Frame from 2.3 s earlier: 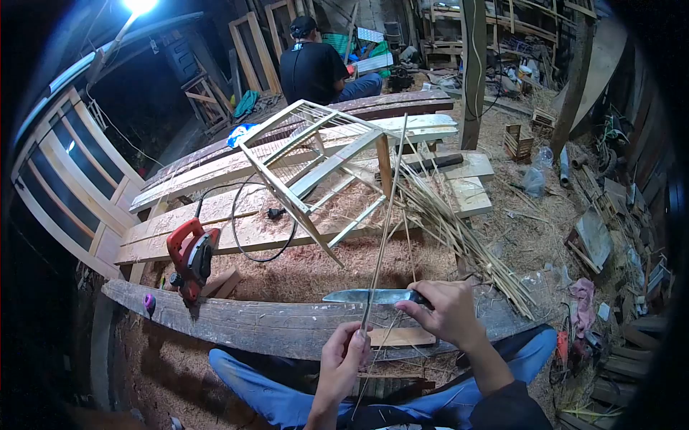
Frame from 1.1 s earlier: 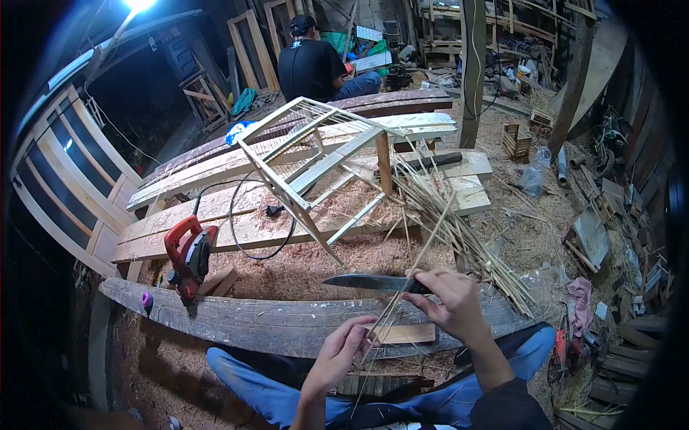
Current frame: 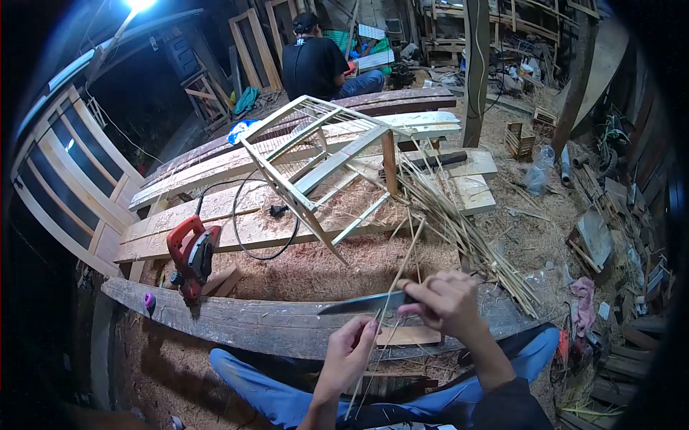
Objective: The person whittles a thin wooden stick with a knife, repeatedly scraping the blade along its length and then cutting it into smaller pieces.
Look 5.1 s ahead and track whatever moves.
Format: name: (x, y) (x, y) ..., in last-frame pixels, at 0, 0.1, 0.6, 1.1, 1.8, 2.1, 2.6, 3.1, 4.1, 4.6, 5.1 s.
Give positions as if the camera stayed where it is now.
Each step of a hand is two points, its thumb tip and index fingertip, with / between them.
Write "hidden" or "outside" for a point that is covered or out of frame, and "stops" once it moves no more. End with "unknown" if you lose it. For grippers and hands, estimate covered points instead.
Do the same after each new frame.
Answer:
knife with black handle: (379, 301) (398, 281) (412, 263) (438, 232) (361, 316) (371, 310) (363, 318) (363, 317) (426, 255) (402, 281) (385, 298)
thin wooden stick: (392, 290) (384, 290) (373, 290) (352, 286) (379, 289) (371, 289) (380, 291) (377, 291) (371, 295) (362, 294) (381, 313)
left hand: (372, 321)/(379, 328) (365, 325)/(371, 331) (356, 316)/(361, 326) (338, 314)/(344, 324) (366, 320)/(365, 339) (362, 324)/(367, 332) (367, 321)/(377, 328) (370, 321)/(378, 336) (359, 331)/(367, 334) (360, 312)/(369, 305) (362, 335)/(365, 330)
right hand: (402, 307)/(408, 284) (416, 290)/(426, 268) (425, 274)/(435, 253) (454, 245)/(463, 229) (378, 323)/(387, 304) (393, 312)/(403, 297) (384, 327)/(391, 307) (382, 323)/(391, 303) (440, 264)/(452, 249) (417, 287)/(430, 270) (406, 299)/(422, 284)

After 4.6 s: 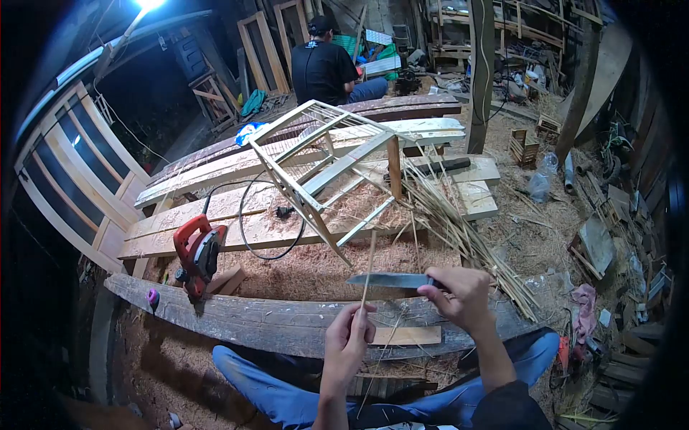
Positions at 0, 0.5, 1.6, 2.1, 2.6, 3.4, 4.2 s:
knife with black handle: (404, 281) (388, 297) (364, 314) (380, 309) (469, 225) (367, 318) (439, 254)
thin wooden stick: (365, 292) (383, 312) (373, 297) (385, 299) (320, 303) (381, 294) (378, 311)
left hand: (362, 309)/(371, 304) (364, 332)/(367, 328) (370, 319)/(377, 324) (372, 332)/(375, 329) (318, 333)/(322, 335) (375, 326)/(384, 328) (363, 342)/(366, 339)
right hand: (418, 287)/(431, 271) (408, 298)/(423, 284) (383, 320)/(392, 300) (399, 315)/(410, 294) (476, 236)/(484, 231) (386, 328)/(398, 308) (438, 267)/(447, 260)

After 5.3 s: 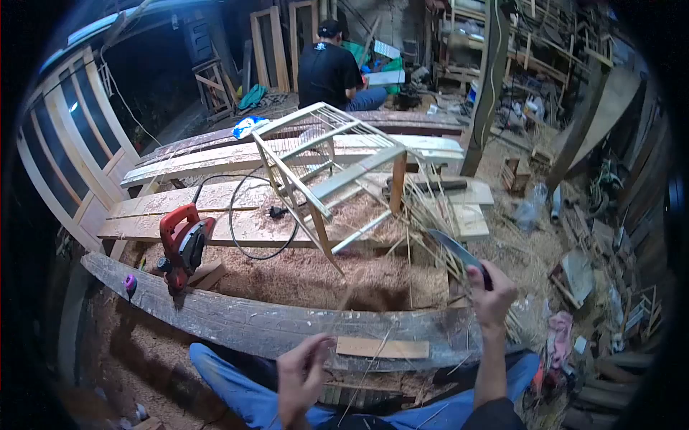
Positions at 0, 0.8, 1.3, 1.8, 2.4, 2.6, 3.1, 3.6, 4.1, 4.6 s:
knife with black handle: (463, 255) (306, 330) (328, 336) (412, 310) (319, 332) (325, 331) (417, 302) (356, 327) (318, 322) (375, 291)
thin wooden stick: (340, 309) (331, 310) (351, 317) (340, 310) (349, 315) (344, 313) (293, 301) (319, 303) (346, 311) (334, 312)
left hand: (326, 339)/(330, 334) (318, 334)/(328, 327) (333, 343)/(339, 338) (325, 330)/(338, 334) (333, 343)/(339, 333) (330, 340)/(335, 334) (282, 320)/(294, 323) (309, 320)/(321, 317) (330, 331)/(338, 335) (325, 325)/(333, 318)
right hand: (458, 271)/(464, 272) (304, 339)/(327, 318) (329, 341)/(349, 326) (410, 320)/(423, 313) (321, 340)/(343, 327) (326, 335)/(345, 322) (420, 309)/(433, 303) (357, 333)/(373, 323) (322, 333)/(339, 317) (378, 302)/(391, 292)

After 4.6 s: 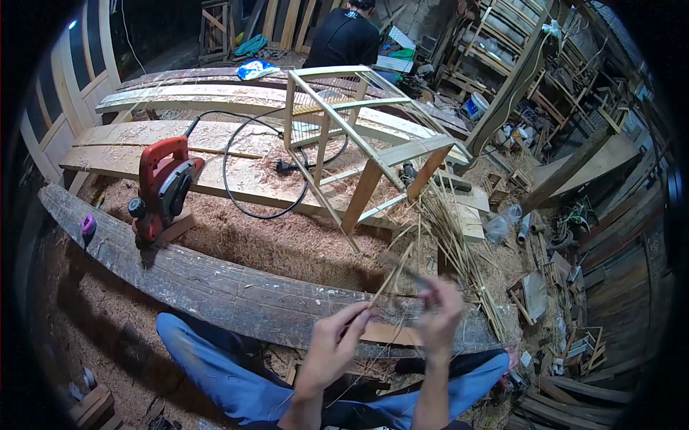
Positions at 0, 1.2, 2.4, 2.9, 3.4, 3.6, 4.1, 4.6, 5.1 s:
knife with black handle: (412, 276) (351, 327) (394, 305) (371, 299) (405, 300) (382, 306) (417, 280) (376, 321) (410, 290)
thin wooden stick: (377, 296) (371, 301) (363, 288) (377, 295) (372, 283) (378, 286) (375, 293) (380, 293) (375, 297)
left hand: (367, 310)/(371, 301) (356, 312)/(362, 310) (347, 304)/(351, 319) (362, 316)/(361, 315) (362, 307)/(368, 309) (370, 308)/(376, 308) (362, 314)/(367, 321) (369, 311)/(374, 309) (365, 314)/(370, 315)
right hand: (418, 288)/(426, 279) (367, 331)/(378, 314) (399, 314)/(404, 306) (389, 303)/(398, 297) (415, 305)/(410, 302) (389, 315)/(400, 307) (419, 283)/(429, 286) (386, 322)/(397, 314) (408, 284)/(422, 286)

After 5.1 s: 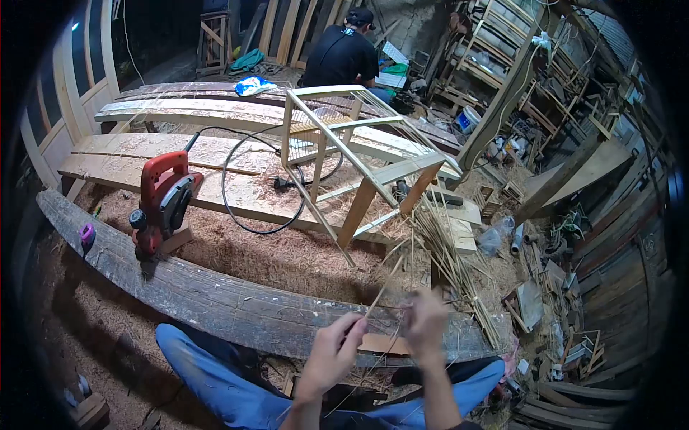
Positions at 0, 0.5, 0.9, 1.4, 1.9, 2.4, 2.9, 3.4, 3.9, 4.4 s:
knife with black handle: (404, 301) (369, 324) (355, 330) (420, 284) (384, 334) (425, 292) (468, 276) (472, 278) (455, 266) (445, 275)
thin wooden stick: (370, 307) (370, 307) (384, 315) (365, 301) (374, 302) (408, 310) (435, 297) (444, 304) (429, 289) (428, 306)
left hand: (361, 323)/(367, 325) (359, 319)/(367, 326) (368, 332)/(375, 335) (355, 324)/(360, 331) (368, 317)/(370, 327) (399, 326)/(399, 337) (428, 313)/(427, 325) (453, 285)/(452, 289) (434, 272)/(433, 283) (431, 291)/(432, 300)
right hand: (402, 295)/(415, 297) (383, 329)/(393, 322) (367, 340)/(386, 325) (427, 291)/(433, 292) (394, 340)/(407, 328) (440, 303)/(451, 292) (481, 283)/(485, 277) (482, 290)/(488, 284) (466, 269)/(476, 266) (458, 276)/(467, 267)

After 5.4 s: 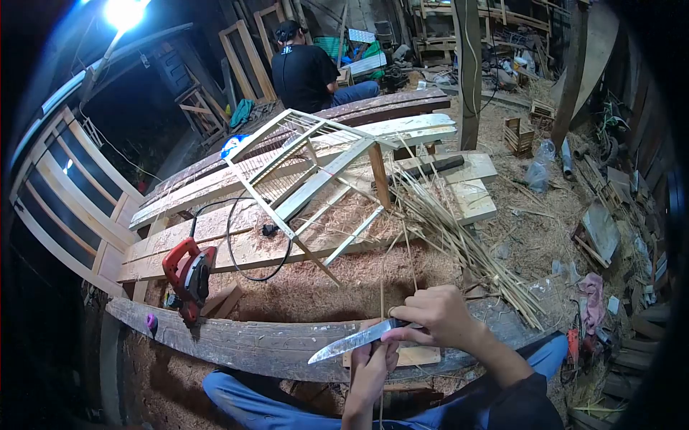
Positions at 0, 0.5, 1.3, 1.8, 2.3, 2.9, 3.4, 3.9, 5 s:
knife with black handle: (363, 338) (485, 224) (378, 339) (391, 309) (362, 346) (388, 316) (395, 295) (394, 300) (367, 342)
thin wooden stick: (382, 344) (383, 353) (380, 351) (374, 366) (378, 356) (366, 346) (353, 346) (360, 361) (367, 363)
left hand: (390, 333)/(387, 323) (384, 353)/(391, 359) (380, 338)/(390, 345) (367, 332)/(378, 340) (380, 342)/(387, 353) (366, 332)/(376, 335) (349, 337)/(364, 341) (353, 332)/(364, 334) (363, 345)/(361, 317)
right hand: (388, 334)/(399, 313) (485, 242)/(494, 233) (405, 336)/(416, 314) (414, 310)/(428, 285) (389, 345)/(395, 319) (407, 317)/(423, 293) (411, 302)/(439, 283) (415, 301)/(437, 283) (391, 346)/(408, 317)

